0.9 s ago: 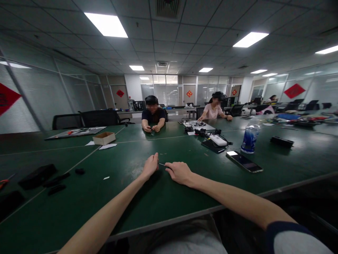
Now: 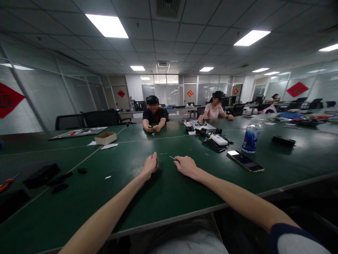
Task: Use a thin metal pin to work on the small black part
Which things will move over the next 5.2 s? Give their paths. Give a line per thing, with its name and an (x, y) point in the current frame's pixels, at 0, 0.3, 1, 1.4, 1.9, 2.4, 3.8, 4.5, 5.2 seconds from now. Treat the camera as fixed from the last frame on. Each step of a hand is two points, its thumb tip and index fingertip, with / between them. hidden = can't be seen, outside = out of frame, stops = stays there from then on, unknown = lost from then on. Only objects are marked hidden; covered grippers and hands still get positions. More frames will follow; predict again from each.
thin metal pin tool with black handle: (175, 159) (169, 164) (168, 166) (169, 163) (156, 159) (134, 164) (164, 164) (161, 163) (161, 163)
left hand: (157, 153)/(159, 160) (157, 153)/(159, 159) (158, 153)/(161, 160) (158, 153)/(161, 161) (152, 152)/(156, 158) (149, 152)/(153, 156) (155, 153)/(158, 160) stops
right hand: (175, 162)/(175, 160) (170, 167)/(169, 164) (170, 170)/(166, 165) (170, 166)/(167, 164) (157, 162)/(152, 156) (133, 167)/(131, 163) (167, 168)/(165, 164) (167, 169)/(163, 162) (164, 168)/(162, 163)

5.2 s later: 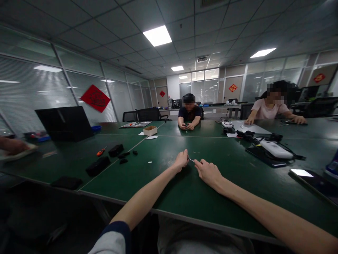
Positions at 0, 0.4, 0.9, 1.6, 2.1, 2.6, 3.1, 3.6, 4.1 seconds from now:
thin metal pin tool with black handle: (194, 162) (205, 159) (196, 164) (196, 164) (195, 164) (194, 163) stops
right hand: (196, 167)/(194, 162) (206, 163)/(205, 159) (199, 167)/(197, 164) (198, 168)/(196, 164) (196, 169)/(196, 164) (196, 168)/(195, 163) (195, 168)/(195, 163) (195, 167)/(194, 163) (195, 165)/(196, 163)

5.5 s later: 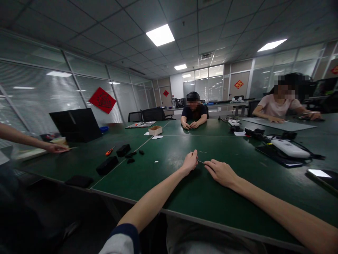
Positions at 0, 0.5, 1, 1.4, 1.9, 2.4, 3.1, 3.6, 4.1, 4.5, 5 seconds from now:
thin metal pin tool with black handle: (203, 163) (203, 163) (202, 162) (203, 162) (211, 158) (207, 161) stops
right hand: (208, 167)/(204, 163) (207, 168)/(204, 163) (204, 168)/(204, 163) (205, 167)/(205, 164) (212, 161)/(212, 160) (209, 163)/(208, 162) (208, 166)/(206, 164) stops

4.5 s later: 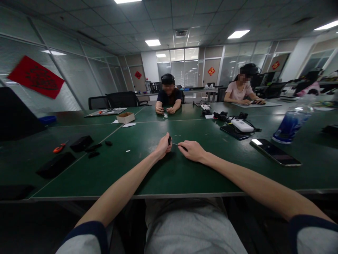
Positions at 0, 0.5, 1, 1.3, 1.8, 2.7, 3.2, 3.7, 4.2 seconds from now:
thin metal pin tool with black handle: (178, 145) (179, 146) (178, 145) (178, 146) (175, 146) (180, 138) (202, 132) (201, 129) (197, 131)
right hand: (180, 149)/(178, 147) (180, 149)/(178, 147) (179, 148)/(178, 147) (179, 149)/(178, 147) (175, 150)/(177, 149) (179, 141)/(179, 143) (201, 132)/(202, 134) (198, 133)/(203, 132) (195, 135)/(198, 135)

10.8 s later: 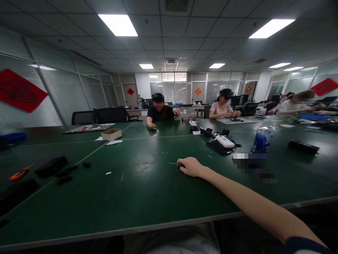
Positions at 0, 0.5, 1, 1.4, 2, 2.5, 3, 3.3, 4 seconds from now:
right hand: (181, 168)/(178, 166) (180, 168)/(178, 166) (179, 166)/(178, 165) (179, 167)/(178, 164) (175, 165)/(177, 165) (177, 165)/(179, 165) (177, 166)/(179, 166) (176, 167)/(178, 167) (173, 168)/(178, 169)

